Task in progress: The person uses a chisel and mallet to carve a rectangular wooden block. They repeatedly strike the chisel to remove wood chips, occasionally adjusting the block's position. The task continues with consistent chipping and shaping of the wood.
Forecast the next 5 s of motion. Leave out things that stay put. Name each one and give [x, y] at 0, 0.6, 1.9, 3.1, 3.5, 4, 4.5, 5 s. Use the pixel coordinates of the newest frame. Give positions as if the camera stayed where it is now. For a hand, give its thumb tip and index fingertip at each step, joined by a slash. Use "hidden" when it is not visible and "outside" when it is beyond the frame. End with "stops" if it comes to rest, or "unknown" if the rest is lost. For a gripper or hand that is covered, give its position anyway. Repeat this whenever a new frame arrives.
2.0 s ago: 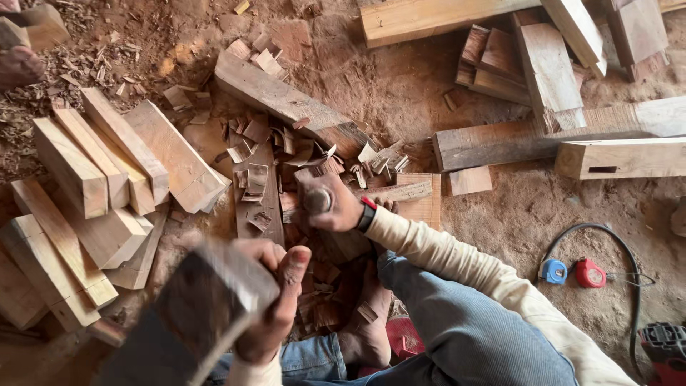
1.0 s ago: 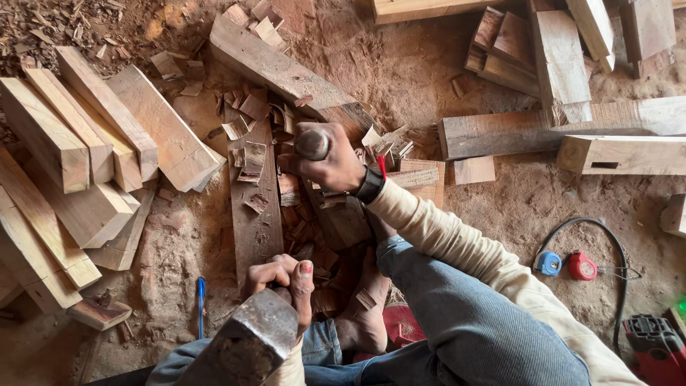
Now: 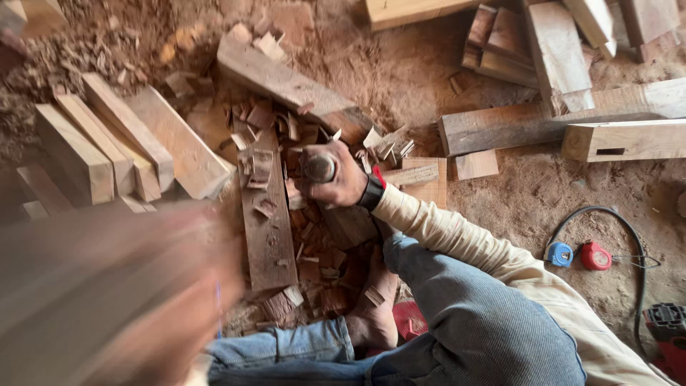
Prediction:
steel adze-hammer with dark handle: [75, 289] [82, 299] [226, 278] [193, 296] [187, 298] [197, 289] [292, 196] [152, 149]
chisel with round handle: [318, 168] [319, 177] [351, 127] [324, 125] [320, 125] [325, 142] [327, 155] [329, 165]
left hand: [295, 249]/[280, 236] [302, 223]/[292, 214] [298, 226]/[287, 247] [261, 240]/[248, 258] [257, 239]/[243, 256] [264, 243]/[244, 237] [310, 206]/[283, 189] [303, 199]/[290, 197]
right hand: [305, 191]/[306, 165] [312, 200]/[308, 166] [318, 131]/[331, 128] [303, 136]/[306, 131] [297, 138]/[299, 129] [310, 162]/[310, 153] [330, 195]/[323, 148] [322, 185]/[325, 142]

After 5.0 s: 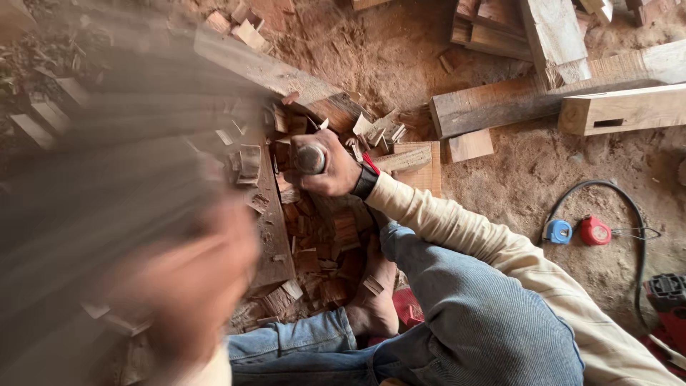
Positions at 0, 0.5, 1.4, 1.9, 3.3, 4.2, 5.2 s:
steel adze-hammer with dark handle: [107, 161] [53, 314] [260, 173] [270, 186] [173, 260] [221, 249] [246, 236]
chisel with round handle: [310, 160] [315, 167] hidden hidden [360, 140] [339, 173] hidden
left hand: [276, 201]/[263, 199] [253, 208]/[244, 204] [293, 196]/[278, 181] [291, 207]/[270, 196] [274, 232]/[250, 219] [287, 245]/[274, 231] [280, 249]/[271, 232]
right hand: [303, 181]/[304, 136] [301, 187]/[283, 159] [308, 187]/[301, 136] [316, 187]/[313, 143] [334, 164]/[332, 154] [325, 194]/[321, 150] [321, 199]/[310, 162]

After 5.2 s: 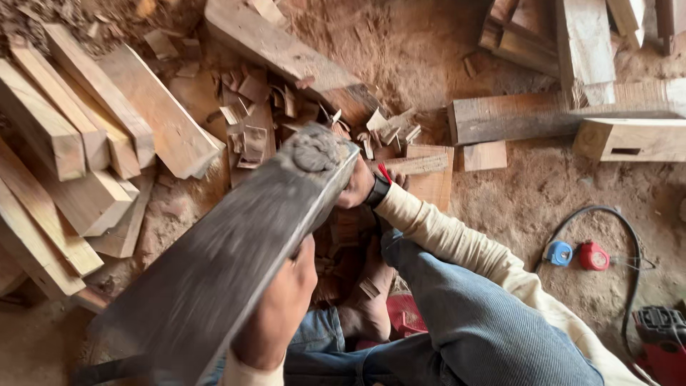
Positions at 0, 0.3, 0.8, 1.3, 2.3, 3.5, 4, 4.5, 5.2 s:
steel adze-hammer with dark handle: [252, 231] [290, 203] [286, 200] [283, 243] [215, 313] [272, 187] [19, 365] [232, 165] [68, 138]
chisel with round handle: hidden hidden hidden hidden [340, 113] [341, 135] [340, 164] [337, 140] [337, 134]
left hand: [287, 247]/[280, 230] [312, 217]/[297, 208] [315, 221]/[301, 209] [306, 246]/[298, 235] [287, 247]/[284, 263] [307, 214]/[290, 202] [226, 263]/[203, 239] [248, 197]/[238, 199] [263, 222]/[253, 213]
right hand: [326, 192]/[319, 152] [322, 196]/[323, 157] [328, 193]/[329, 151] [320, 206]/[315, 158] [304, 127]/[319, 120] [317, 164]/[325, 119] [317, 173]/[327, 148] [314, 157]/[318, 136] [317, 153]/[323, 134]

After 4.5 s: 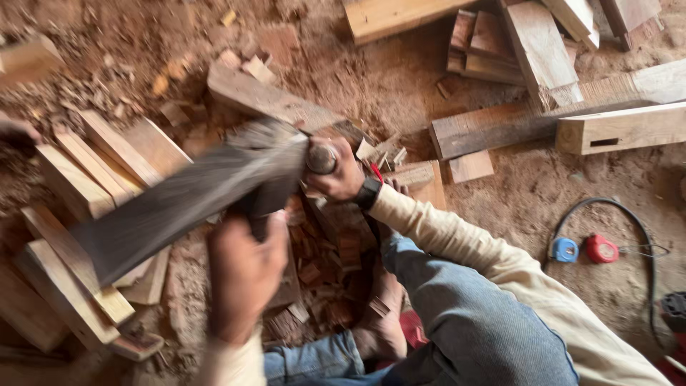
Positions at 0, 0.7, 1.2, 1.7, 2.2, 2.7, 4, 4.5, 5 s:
steel adze-hammer with dark handle: [220, 188] [79, 169] [153, 158] [246, 215] [206, 291] [191, 297] [135, 329] [253, 213] [273, 183]
chisel with round handle: [320, 160] [318, 154] [318, 149] [350, 134] [366, 146] [341, 138] [316, 168] [328, 176] [338, 169]
left hand: [236, 214]/[228, 216] [243, 227]/[234, 221] [251, 205]/[245, 196] [298, 230]/[286, 219] [275, 232]/[269, 241] [260, 241]/[247, 251] [247, 259]/[229, 255] [296, 223]/[281, 211] [301, 207]/[289, 204]
right hand: [301, 178]/[303, 158] [302, 173]/[306, 156] [299, 168]/[302, 155] [325, 137]/[329, 134] [334, 197]/[328, 189] [312, 160]/[319, 151] [307, 186]/[303, 147] [311, 198]/[308, 160] [313, 192]/[314, 169]

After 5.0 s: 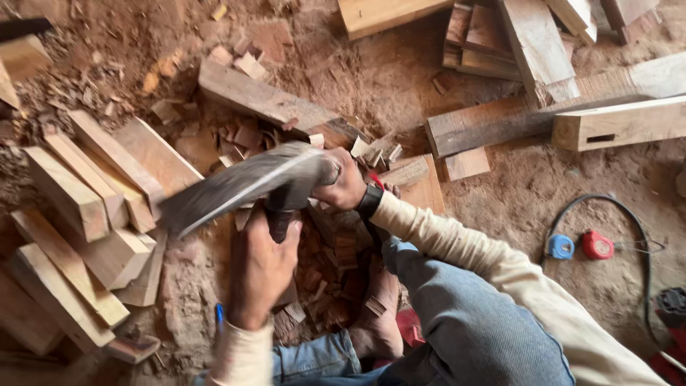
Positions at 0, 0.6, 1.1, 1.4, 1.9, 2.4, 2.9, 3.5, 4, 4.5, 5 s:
steel adze-hammer with dark handle: [263, 184] [282, 221] [207, 281] [188, 301] [181, 313] [175, 312] [164, 299] [285, 218] [199, 294] [168, 303] [178, 325]
chisel with round handle: [330, 169] [323, 151] [317, 132] [306, 136] [298, 133] [296, 131] [292, 145] [333, 121] [360, 105] [367, 117] [367, 117]
notched rectangular wooden block: [391, 178] [391, 178] [391, 178] [391, 178] [391, 178] [391, 178] [391, 178] [391, 178] [391, 178] [391, 178] [368, 176]
left hand: [292, 209]/[279, 205] [309, 236]/[291, 241] [275, 223]/[273, 241] [255, 237]/[247, 261] [246, 247]/[230, 263] [240, 247]/[228, 262] [241, 241]/[222, 237] [302, 222]/[277, 200] [270, 235]/[252, 239] [242, 242]/[227, 256] [236, 253]/[231, 278]
right hand: [305, 192]/[306, 170] [312, 182]/[318, 152] [291, 151]/[307, 146] [285, 158]/[298, 149] [282, 157]/[289, 149] [281, 155]/[289, 149] [282, 172]/[281, 138] [320, 177]/[317, 145] [389, 49]/[380, 70] [353, 162]/[352, 142] [338, 194]/[328, 172]

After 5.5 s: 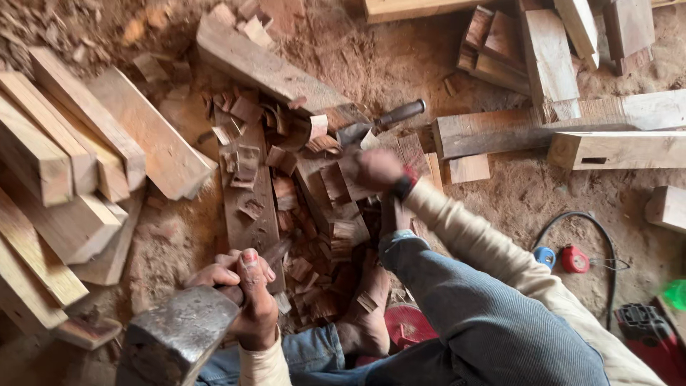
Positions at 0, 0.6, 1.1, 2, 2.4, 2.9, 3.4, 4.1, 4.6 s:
steel adze-hammer with dark handle: [180, 330] [199, 253] [216, 231] [306, 151] [323, 167] [316, 145] [305, 127] [327, 161] [314, 130]
notched rectangular wooden block: [375, 172] [385, 172] [383, 174] [382, 175] [380, 168] stops
left hand: [251, 255]/[240, 279] [280, 206]/[279, 208] [302, 214]/[301, 215] [313, 228]/[326, 231] [329, 229]/[337, 247] [327, 223]/[335, 240] [315, 232]/[330, 240] [331, 221]/[335, 240] [324, 217]/[335, 234]
right hand: [349, 189]/[343, 159] [362, 197]/[357, 155] [356, 194]/[367, 161] [361, 198]/[369, 163] [361, 196]/[370, 163] [361, 198]/[369, 161] [362, 198]/[370, 161] [361, 197]/[374, 160] [360, 200]/[374, 165]

